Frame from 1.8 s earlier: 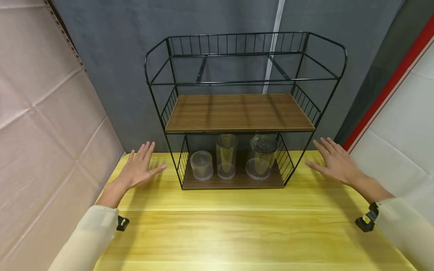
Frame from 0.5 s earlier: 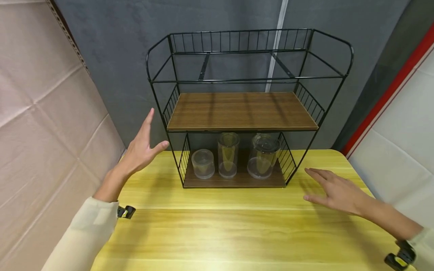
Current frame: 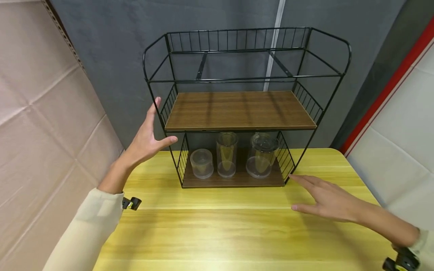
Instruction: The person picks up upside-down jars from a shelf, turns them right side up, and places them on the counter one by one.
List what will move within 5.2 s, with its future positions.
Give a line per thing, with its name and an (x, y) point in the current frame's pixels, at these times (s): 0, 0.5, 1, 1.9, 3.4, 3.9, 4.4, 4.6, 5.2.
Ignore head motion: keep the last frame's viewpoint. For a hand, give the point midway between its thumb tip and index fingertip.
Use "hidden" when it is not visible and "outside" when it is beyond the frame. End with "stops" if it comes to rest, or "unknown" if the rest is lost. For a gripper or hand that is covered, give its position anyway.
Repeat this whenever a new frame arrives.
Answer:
large wide clear jar: (261, 156) (261, 156) (261, 156) (261, 156) (260, 166) (256, 171) (251, 171) (249, 170) (245, 166)
left hand: (165, 118) (172, 115) (175, 113) (176, 111) (175, 110) (163, 111) (146, 120) (156, 130) (208, 164)
right hand: (293, 191) (277, 174) (266, 154) (263, 143) (261, 155) (260, 159) (263, 157) (265, 155) (270, 153)

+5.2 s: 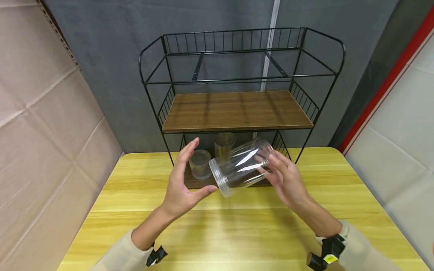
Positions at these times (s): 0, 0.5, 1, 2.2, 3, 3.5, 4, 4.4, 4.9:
large wide clear jar: (242, 166) (240, 167) (236, 169) (217, 174) (202, 187) (184, 192) (173, 194) (169, 198) (166, 199)
left hand: (204, 165) (220, 176) (219, 178) (204, 174) (192, 180) (179, 184) (170, 186) (167, 189) (168, 190)
right hand: (267, 152) (263, 155) (258, 162) (317, 131) (311, 114) (305, 112) stops

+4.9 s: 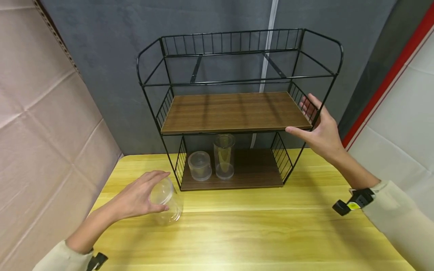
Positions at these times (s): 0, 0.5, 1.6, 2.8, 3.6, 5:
tall narrow clear jar: (224, 157) (224, 157) (224, 157) (224, 157) (225, 157) (234, 168)
left hand: (167, 192) (179, 191) (213, 160) (221, 143) (224, 143) (229, 154)

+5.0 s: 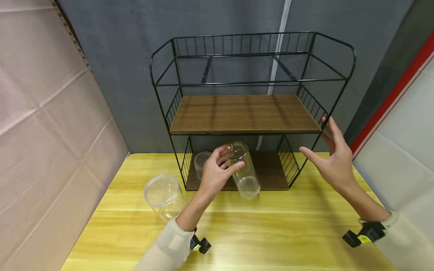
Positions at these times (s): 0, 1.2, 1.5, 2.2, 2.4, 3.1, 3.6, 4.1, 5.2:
tall narrow clear jar: (243, 169) (259, 165) (259, 161) (255, 159) (258, 160) (274, 158) (280, 161) (287, 168) (309, 193)
left hand: (236, 155) (229, 152) (224, 150) (219, 151) (218, 152) (185, 140) (158, 121) (170, 118) (175, 114)
right hand: (317, 133) (294, 172) (287, 172) (283, 166) (285, 165) (304, 159) (312, 158) (318, 158) (314, 183)

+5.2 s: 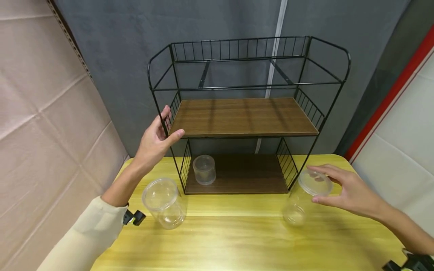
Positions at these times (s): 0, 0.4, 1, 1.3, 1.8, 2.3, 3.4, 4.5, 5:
right hand: (312, 186) (312, 189) (311, 191) (311, 191) (300, 182) (264, 183) (220, 168) (209, 163) (206, 162)

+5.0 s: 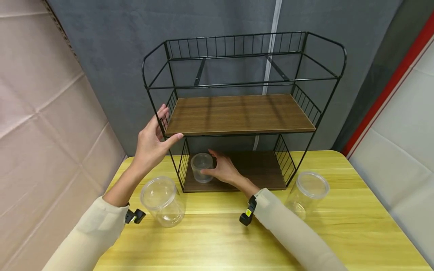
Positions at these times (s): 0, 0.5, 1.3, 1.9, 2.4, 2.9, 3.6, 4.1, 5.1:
short frosted plastic jar: (202, 168) (202, 168) (204, 170) (209, 178) (219, 183) (230, 185) (236, 181) (236, 182) (228, 184)
left hand: (174, 122) (174, 121) (173, 121) (173, 121) (165, 122) (156, 139) (223, 186) (228, 187) (222, 184)
right hand: (204, 161) (200, 162) (202, 166) (207, 173) (217, 178) (231, 181) (248, 173) (249, 176) (278, 164)

